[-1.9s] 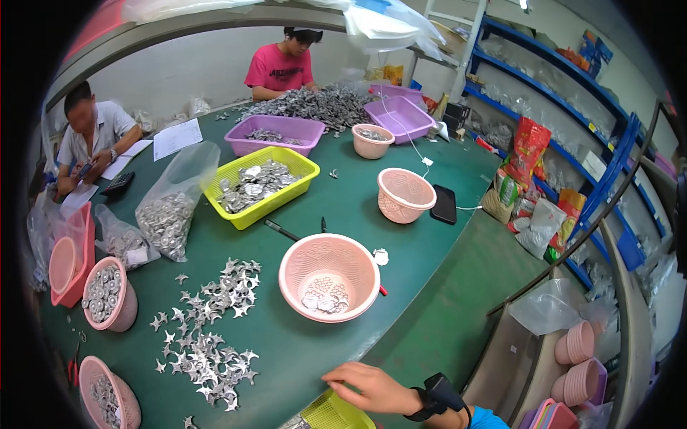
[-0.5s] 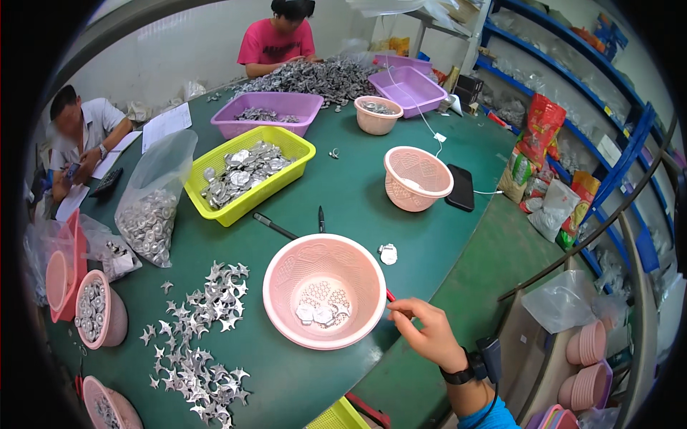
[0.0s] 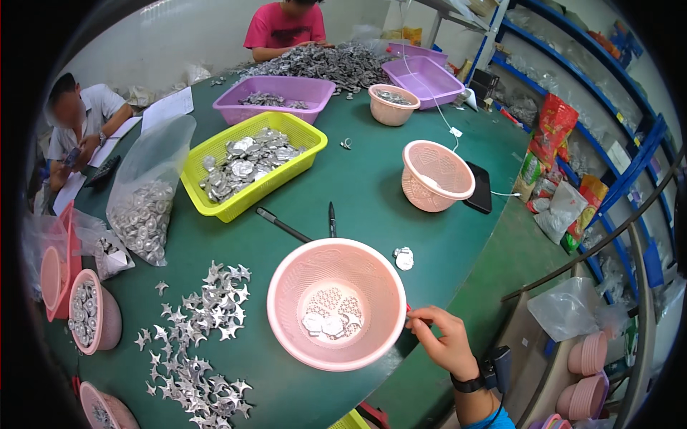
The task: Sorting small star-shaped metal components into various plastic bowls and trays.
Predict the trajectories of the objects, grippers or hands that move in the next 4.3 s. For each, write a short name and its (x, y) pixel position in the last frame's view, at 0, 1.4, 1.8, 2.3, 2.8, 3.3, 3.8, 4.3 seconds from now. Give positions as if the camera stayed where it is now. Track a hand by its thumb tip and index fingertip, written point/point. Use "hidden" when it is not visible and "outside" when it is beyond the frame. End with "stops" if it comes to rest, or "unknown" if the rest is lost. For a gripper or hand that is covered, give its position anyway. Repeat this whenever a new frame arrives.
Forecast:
round silver metal discs: (332, 325) (330, 330) (329, 373) outside outside outside outside outside
round silver metal disc: (312, 322) (312, 322) (312, 322) (312, 322) (318, 325) (321, 370) outside outside
left hand: outside outside outside outside outside outside outside/(312, 423) outside
right hand: (418, 323)/(412, 314) (339, 336)/(338, 321) (351, 366)/(339, 354) outside (335, 328)/(311, 318) (330, 328)/(330, 318) outside outside/(348, 426)

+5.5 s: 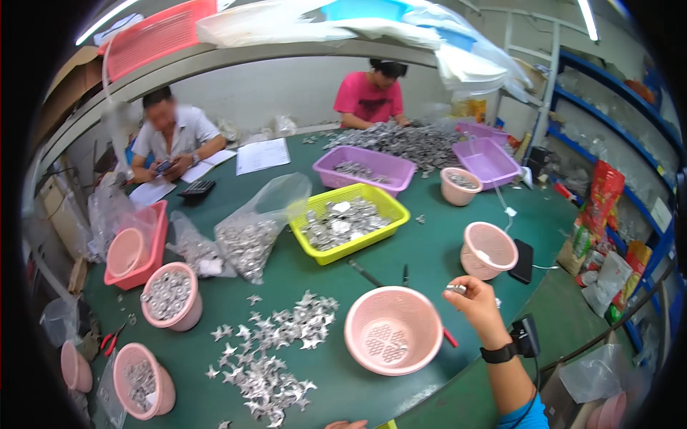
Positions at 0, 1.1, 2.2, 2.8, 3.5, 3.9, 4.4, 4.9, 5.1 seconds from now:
silver star-shaped piece: hidden hidden (305, 399) (305, 399) (305, 399) (316, 410) outside outside outside
silver star-shaped piece: hidden hidden (278, 417) (278, 417) (278, 417) (278, 417) outside stops
left hand: outside/(363, 424) outside outside outside outside (294, 427)/(283, 427) outside outside outside
right hand: (446, 293)/(450, 286) outside outside outside (324, 405)/(327, 398) (324, 415)/(328, 405) outside outside outside

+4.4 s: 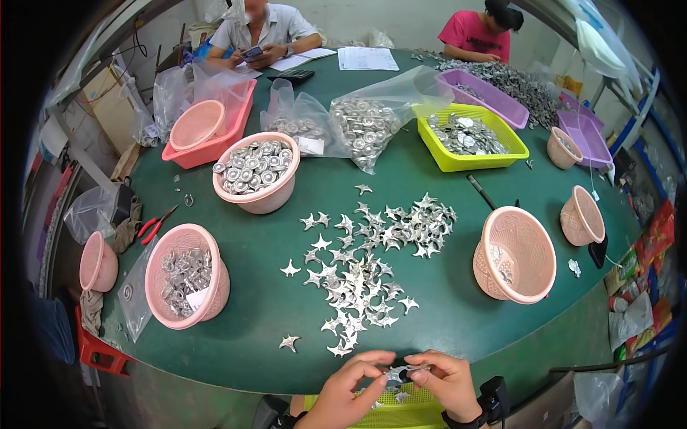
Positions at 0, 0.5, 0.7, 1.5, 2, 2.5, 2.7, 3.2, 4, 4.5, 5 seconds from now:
silver star-shaped piece: (416, 368) (407, 373) (403, 373) (394, 404) hidden hidden hidden hidden hidden hidden hidden
silver star-shaped piece: (393, 374) (387, 375) (390, 375) (373, 406) hidden hidden hidden hidden hidden hidden hidden
silver star-shaped piece: (339, 350) (339, 350) (339, 350) (339, 350) (337, 355) (340, 374) (356, 380) (368, 386) (372, 389) (370, 394) hidden
silver star-shaped piece: hidden (349, 340) (349, 340) (349, 340) (350, 342) (369, 359) (373, 378) (378, 384) (381, 388) (381, 395) hidden
left hand: (382, 374)/(378, 372) (383, 383)/(384, 361) (386, 385)/(387, 361) (392, 408)/(397, 394) (343, 360)/(333, 352) (338, 382)/(339, 361) (355, 390)/(360, 371) (370, 398)/(373, 374) (372, 398)/(367, 366) (374, 401)/(371, 369) (330, 359)/(321, 348)
right hand: (412, 375)/(407, 361) (420, 374)/(414, 369) (413, 375)/(408, 372) (421, 367)/(415, 367) (350, 351)/(357, 334) (371, 363)/(373, 348) (382, 378)/(376, 366) (391, 382)/(380, 370) (391, 392)/(385, 379) (393, 403)/(391, 388) (350, 354)/(352, 335)

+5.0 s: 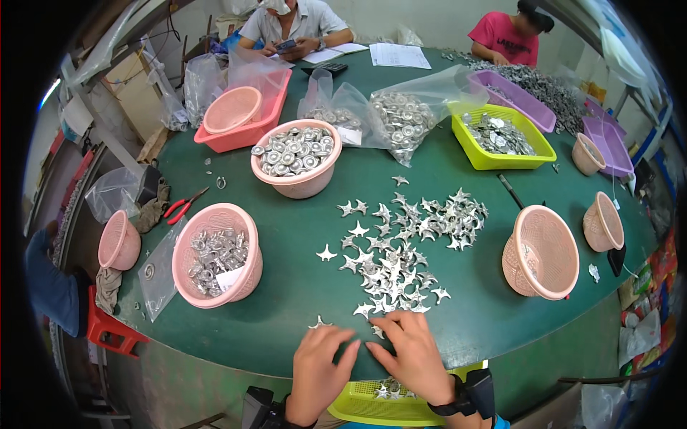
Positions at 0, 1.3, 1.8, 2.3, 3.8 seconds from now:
silver star-shaped piece: (378, 331) (420, 350) (420, 381) hidden hidden
silver star-shaped piece: (363, 310) (399, 349) (403, 381) hidden hidden
silver star-shaped piece: hidden (416, 310) (416, 310) (426, 321) (502, 308)
left hand: (357, 347)/(350, 336) (398, 349)/(391, 343) (401, 369)/(415, 372) (407, 355)/(403, 342) (395, 335)/(392, 318)
right hand: (378, 343)/(381, 324) (431, 351)/(427, 340) (426, 372)/(423, 366) (423, 327)/(431, 315) (495, 311)/(506, 302)

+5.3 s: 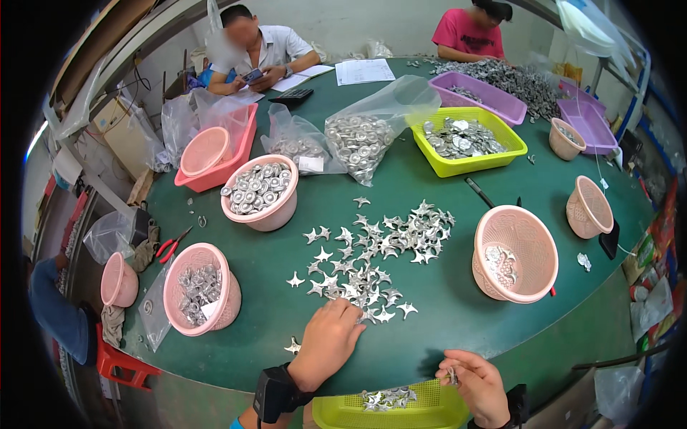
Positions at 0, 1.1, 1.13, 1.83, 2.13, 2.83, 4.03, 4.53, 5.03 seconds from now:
silver star-shaped piece: (452, 374) (386, 372) (386, 372) (391, 375) (393, 385) hidden hidden hidden hidden
silver star-shaped piece: hidden (386, 314) (386, 314) (386, 314) (386, 314) (387, 314) (393, 329) (389, 374) (386, 381)
silver star-shaped piece: hidden (345, 330) (345, 330) (345, 330) (345, 330) (345, 330) (358, 369) (369, 376) (372, 380)
left hand: (362, 327)/(359, 311) (373, 388)/(368, 362) (374, 388)/(368, 362) (376, 390)/(369, 363) (384, 396)/(376, 365) (354, 342)/(339, 336) (362, 375)/(370, 361) (361, 375)/(377, 367) (361, 378)/(381, 372)
right hand: (456, 366)/(450, 349) (398, 376)/(393, 370) (398, 375)/(393, 370) (407, 372)/(399, 369) (403, 382)/(397, 374) (390, 319)/(398, 311) (394, 333)/(400, 322) (398, 380)/(392, 365) (403, 387)/(390, 374)

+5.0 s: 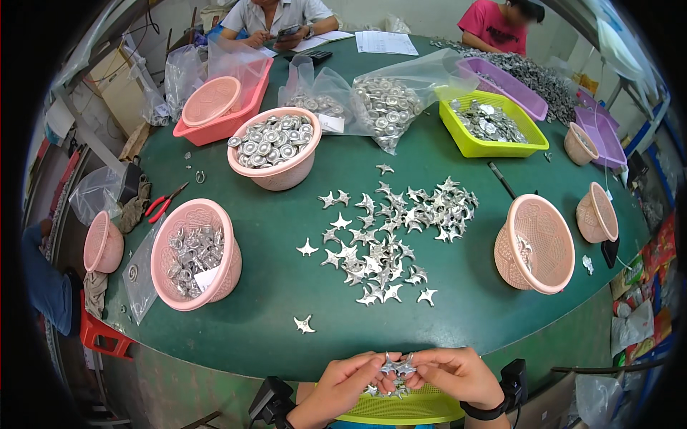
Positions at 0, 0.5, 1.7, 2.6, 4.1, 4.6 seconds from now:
silver star-shaped piece: (406, 367) (437, 360) (447, 367) (448, 368) hidden (470, 330)
silver star-shaped piece: (390, 366) (388, 365) (419, 349) hidden hidden hidden
pile of silver star-shaped pieces: (396, 235) (396, 235) (396, 235) (396, 235) (390, 276) (394, 284)
left hand: (378, 362)/(396, 356) (389, 368)/(396, 366) (411, 347)/(421, 346) (517, 236)/(508, 199) (383, 252)/(385, 231) (409, 255)/(422, 236)
right hand: (422, 373)/(408, 358) (445, 361)/(436, 355) (454, 369)/(445, 361) (457, 371)/(449, 360) unknown

